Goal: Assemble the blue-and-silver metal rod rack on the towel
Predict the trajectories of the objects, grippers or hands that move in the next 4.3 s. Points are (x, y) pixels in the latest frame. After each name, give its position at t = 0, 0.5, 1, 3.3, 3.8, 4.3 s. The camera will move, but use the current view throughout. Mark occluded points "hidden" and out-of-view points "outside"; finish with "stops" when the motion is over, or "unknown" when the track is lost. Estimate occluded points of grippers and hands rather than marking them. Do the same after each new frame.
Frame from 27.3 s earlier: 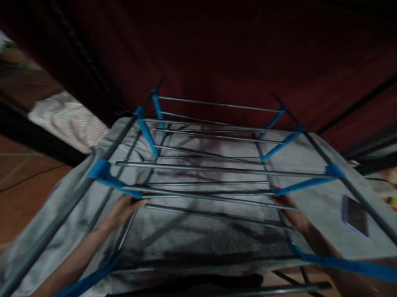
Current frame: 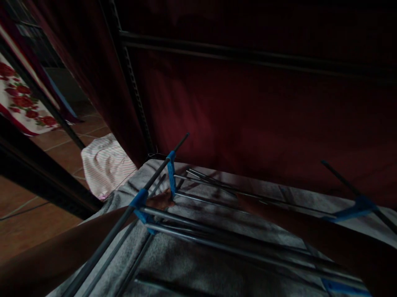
blue-and-silver rod rack frame: hidden hidden hidden (249, 250) (249, 250) (239, 236)
silver metal rod: hidden (247, 208) (311, 207) (235, 175) stops

